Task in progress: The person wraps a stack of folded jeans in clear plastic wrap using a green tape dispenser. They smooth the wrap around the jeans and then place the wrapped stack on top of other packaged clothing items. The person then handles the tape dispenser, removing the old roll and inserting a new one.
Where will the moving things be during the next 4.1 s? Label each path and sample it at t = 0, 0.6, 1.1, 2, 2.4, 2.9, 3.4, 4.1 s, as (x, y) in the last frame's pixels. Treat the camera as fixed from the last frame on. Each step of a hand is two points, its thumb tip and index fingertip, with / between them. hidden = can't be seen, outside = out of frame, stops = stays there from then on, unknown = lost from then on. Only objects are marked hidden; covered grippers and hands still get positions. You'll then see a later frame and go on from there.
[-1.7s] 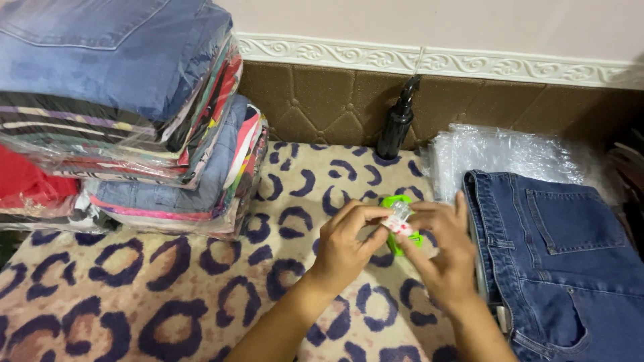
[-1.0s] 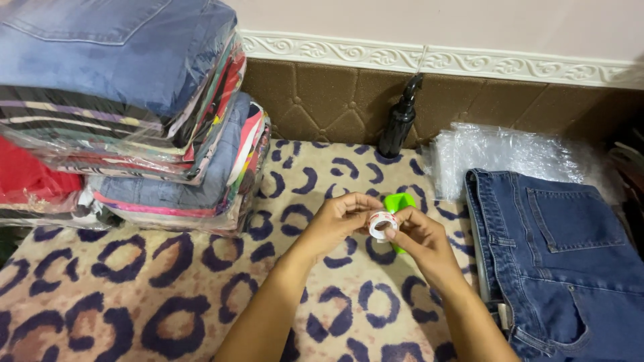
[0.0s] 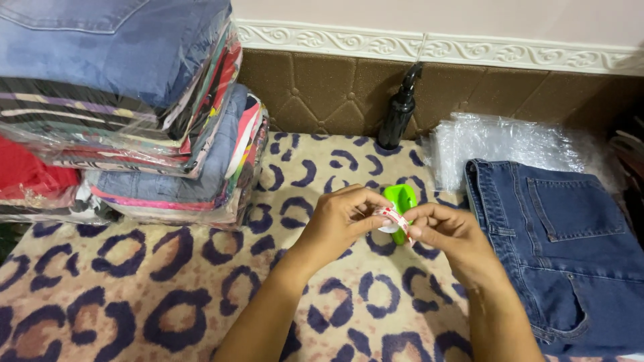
empty white and red tape core: (391, 220) (391, 232) (404, 230) (404, 224) (393, 215) (431, 222) outside outside
left hand: (389, 221)/(390, 205) (390, 235)/(387, 220) (395, 230)/(397, 219) (396, 220)/(407, 231) (386, 210)/(401, 216) (405, 223)/(395, 193) (395, 244)/(404, 216) (374, 234)/(403, 211)
right hand: (401, 233)/(401, 220) (409, 238)/(406, 237) (422, 238)/(424, 242) (406, 235)/(415, 221) (392, 239)/(403, 200) (423, 239)/(433, 216) outside outside

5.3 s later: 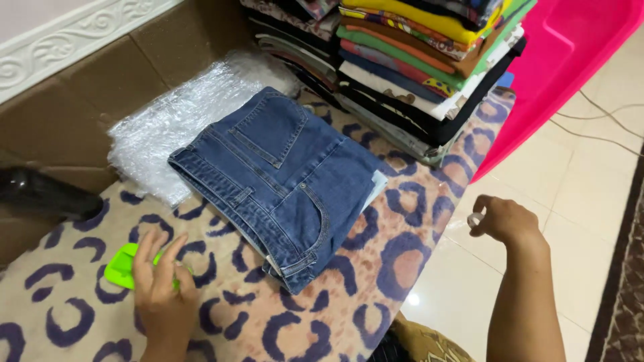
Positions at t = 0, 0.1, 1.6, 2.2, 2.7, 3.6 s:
clear plastic tape spindle: hidden hidden (203, 262) (133, 286) (10, 329) (27, 336)
yellow tape roll: hidden hidden hidden (149, 137) (57, 302) (21, 335)
left hand: (167, 263)/(184, 236) (164, 268)/(180, 240) (185, 194)/(157, 160) (189, 263)/(183, 251) outside (30, 356)/(23, 325)
right hand: (476, 236)/(478, 218) (472, 238)/(475, 216) (297, 92)/(308, 94) (160, 147)/(133, 113) (59, 295)/(39, 265) (51, 352)/(9, 303)

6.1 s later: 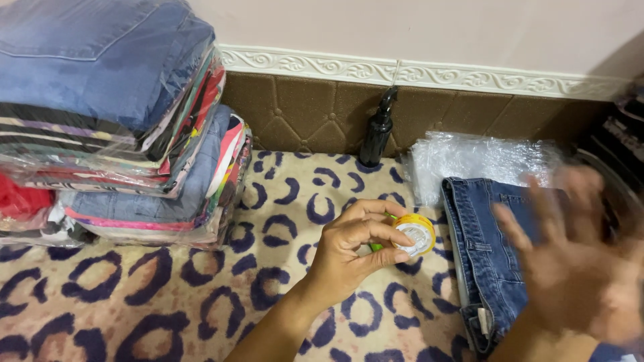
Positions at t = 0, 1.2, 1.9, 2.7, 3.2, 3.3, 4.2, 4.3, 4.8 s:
clear plastic tape spindle: (412, 238) (394, 225) (401, 229) (400, 229) (401, 230) (401, 231) (394, 229) stops
yellow tape roll: (414, 235) (397, 221) (405, 224) (405, 225) (406, 225) (406, 226) (395, 224) (396, 225) (398, 229)
left hand: (405, 254)/(406, 240) (390, 230)/(385, 219) (401, 243)/(402, 222) (404, 239)/(397, 219) (406, 239)/(399, 216) (406, 239)/(399, 217) (392, 241)/(389, 204) (394, 242)/(392, 207) (396, 244)/(390, 211)
right hand: (584, 302)/(616, 206) (403, 239)/(405, 215) (414, 236)/(410, 213) (415, 235)/(414, 214) (413, 236)/(412, 215) (414, 236)/(412, 215) (401, 250)/(407, 214) (400, 249)/(405, 216) (403, 246)/(406, 225)

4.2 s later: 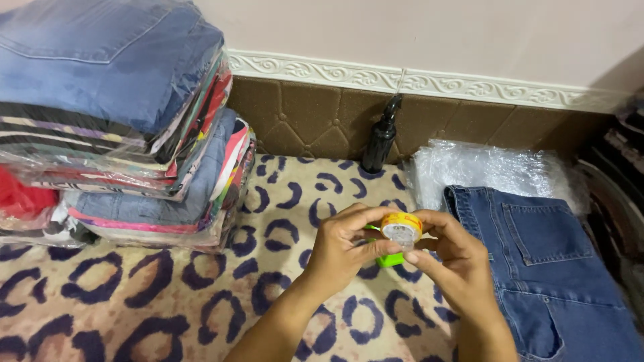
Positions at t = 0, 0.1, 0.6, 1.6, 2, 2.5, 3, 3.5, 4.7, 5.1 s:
clear plastic tape spindle: (399, 234) (400, 235) (402, 238) (405, 240) (406, 239) (409, 245) (395, 221) (408, 248) (410, 240) (400, 242)
yellow tape roll: (401, 229) (402, 231) (404, 234) (406, 234) (407, 233) (409, 239) (395, 230) (406, 258) (411, 251) (401, 251)
left hand: (399, 247)/(395, 210) (400, 247)/(398, 212) (403, 250)/(397, 217) (396, 242)/(397, 214) (397, 241)/(396, 216) (398, 243)/(400, 219) (390, 237)/(390, 209) (399, 264)/(398, 241) (390, 249)/(403, 225) (403, 262)/(406, 231)
right hand: (406, 256)/(412, 220) (405, 254)/(411, 222) (409, 252)/(412, 231) (411, 252)/(418, 223) (410, 248)/(417, 225) (411, 252)/(421, 229) (394, 240)/(400, 218) (413, 267)/(418, 241) (417, 262)/(419, 237) (410, 263)/(411, 240)

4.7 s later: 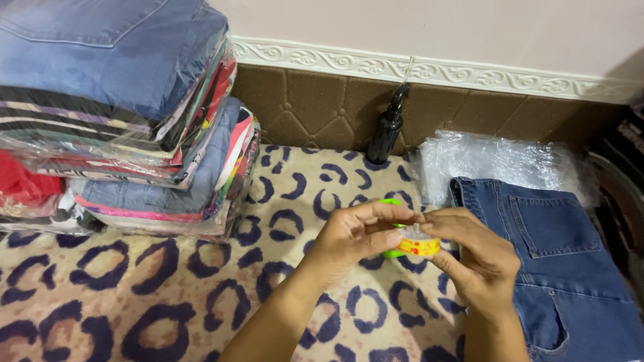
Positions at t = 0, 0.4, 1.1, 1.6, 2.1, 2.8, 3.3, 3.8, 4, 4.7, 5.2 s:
clear plastic tape spindle: (417, 232) (406, 234) (414, 244) (418, 252) (433, 262) (417, 268) (439, 258) (426, 263) (424, 263) (428, 250) (442, 274)
yellow tape roll: (418, 243) (407, 243) (414, 254) (419, 264) (433, 273) (419, 279) (439, 268) (426, 273) (423, 273) (429, 262) (444, 290)
left hand: (396, 241)/(409, 217) (409, 254)/(412, 224) (410, 264)/(417, 225) (406, 261)/(433, 220) (413, 276)/(420, 242) (417, 288)/(430, 251) (418, 279)/(429, 243) (413, 280)/(431, 249) (414, 284)/(427, 251) (416, 279)/(424, 234) (418, 290)/(428, 274)
right hand: (423, 255)/(426, 230) (416, 256)/(418, 233) (426, 269)/(426, 244) (421, 274)/(426, 245) (444, 292)/(443, 258) (433, 296)/(429, 269) (444, 285)/(450, 258) (431, 292)/(432, 256) (436, 291)/(432, 258) (430, 276)/(437, 252) (451, 303)/(458, 273)

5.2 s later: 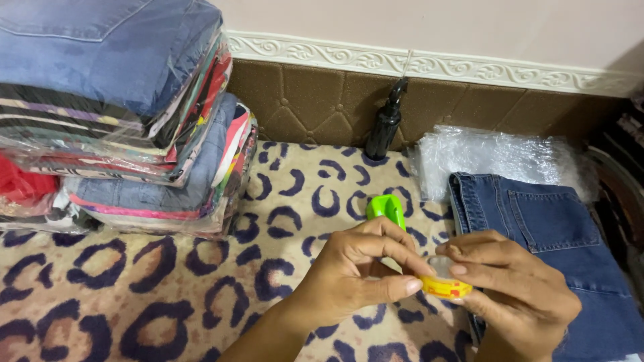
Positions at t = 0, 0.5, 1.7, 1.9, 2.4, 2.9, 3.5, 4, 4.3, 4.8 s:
clear plastic tape spindle: (443, 268) (429, 265) (436, 267) (448, 273) (443, 274) (437, 274) (434, 274) (437, 276) (435, 275) (437, 267)
yellow tape roll: (445, 284) (429, 281) (438, 281) (449, 286) (448, 288) (443, 288) (441, 288) (443, 290) (442, 289) (442, 282)
left hand: (418, 284)/(429, 268) (422, 286)/(417, 271) (413, 274)/(423, 268) (418, 275)/(429, 269) (424, 292)/(426, 272) (425, 290)/(424, 275) (427, 291)/(419, 280) (422, 290)/(421, 277) (424, 288)/(421, 277) (421, 286)/(422, 270)
right hand: (452, 297)/(458, 267) (441, 298)/(439, 272) (447, 297)/(447, 267) (459, 309)/(466, 272) (458, 304)/(461, 271) (454, 304)/(455, 271) (449, 303)/(452, 273) (454, 308)/(455, 275) (447, 303)/(449, 274) (453, 297)/(453, 264)

